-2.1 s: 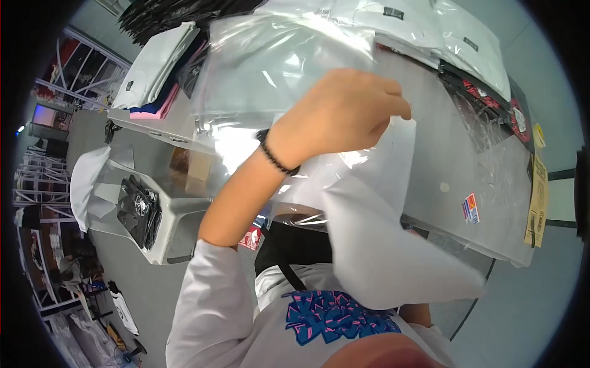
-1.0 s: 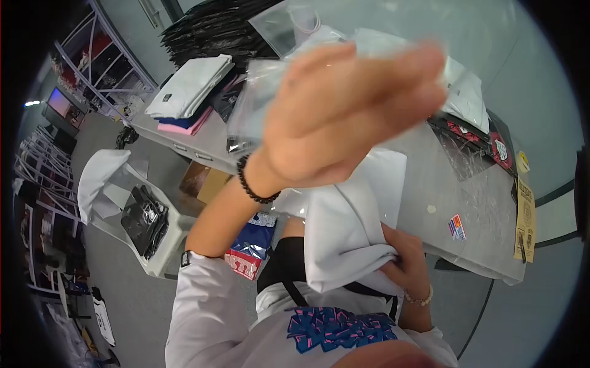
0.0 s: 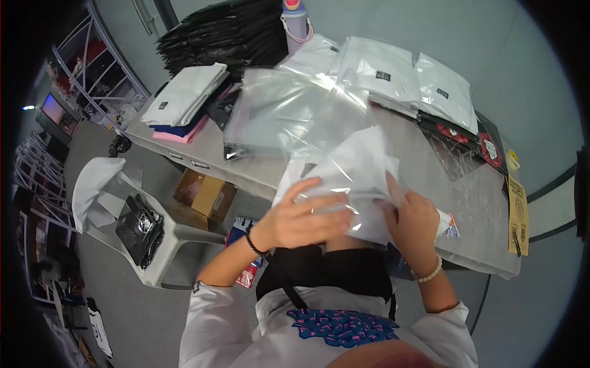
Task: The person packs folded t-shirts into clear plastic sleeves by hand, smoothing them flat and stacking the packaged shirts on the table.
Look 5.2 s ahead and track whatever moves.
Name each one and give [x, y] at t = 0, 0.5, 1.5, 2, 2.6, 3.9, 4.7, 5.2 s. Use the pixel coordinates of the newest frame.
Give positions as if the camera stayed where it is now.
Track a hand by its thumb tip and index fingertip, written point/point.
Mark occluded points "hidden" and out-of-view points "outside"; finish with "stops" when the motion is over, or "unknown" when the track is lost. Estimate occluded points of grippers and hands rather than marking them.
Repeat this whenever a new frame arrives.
folded white t-shirt: [355, 184] [353, 186] [351, 190] [348, 199] [338, 243] [311, 314] [341, 300] [316, 251]
clear plastic sleeve: [341, 189] [340, 182] [327, 171] [330, 187] [320, 198] [310, 311] [340, 294] [326, 240]
left hand: [331, 233]/[349, 228] [296, 187]/[291, 183] [347, 220]/[315, 204] [341, 238]/[316, 218] [238, 328]/[239, 230] [232, 276]/[249, 269] [255, 256]/[266, 238] [278, 243]/[274, 202]
right hand: [380, 205]/[391, 177] [390, 183]/[395, 156] [395, 163]/[397, 157] [400, 167]/[398, 155] [462, 223]/[460, 206] [447, 258]/[451, 238] [345, 336]/[359, 310] [340, 277]/[342, 263]

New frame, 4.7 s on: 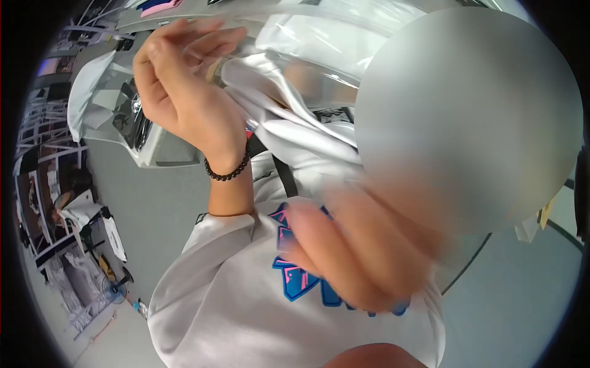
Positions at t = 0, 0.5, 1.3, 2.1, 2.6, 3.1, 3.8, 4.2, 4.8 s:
folded white t-shirt: [295, 124] [274, 49] [293, 14] [407, 28] [270, 18] [345, 34] [341, 27] [337, 28] [337, 34]
clear plastic sleeve: [295, 110] [294, 34] [305, 4] [402, 23] [270, 17] [345, 34] [341, 27] [338, 25] [338, 31]
left hand: [153, 43]/[184, 24] [190, 18]/outside outside outside outside outside outside outside/[269, 1] outside
right hand: [297, 210]/[325, 146] [321, 110]/[325, 82] [312, 61]/[315, 31] outside outside [545, 122]/[549, 112] [454, 41]/[442, 33] [489, 58]/[454, 44] [460, 58]/[457, 49]

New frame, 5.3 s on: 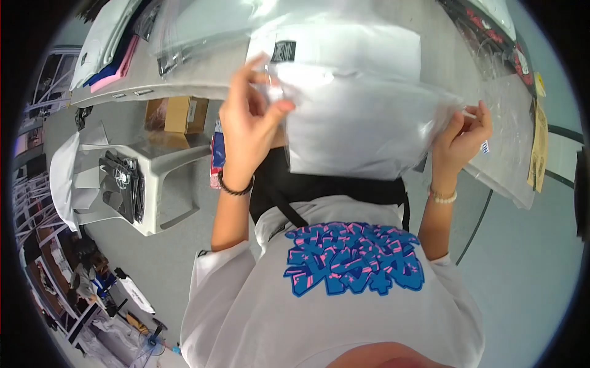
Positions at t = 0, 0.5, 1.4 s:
folded white t-shirt: [360, 124] hidden [325, 25]
clear plastic sleeve: [360, 120] hidden [325, 25]

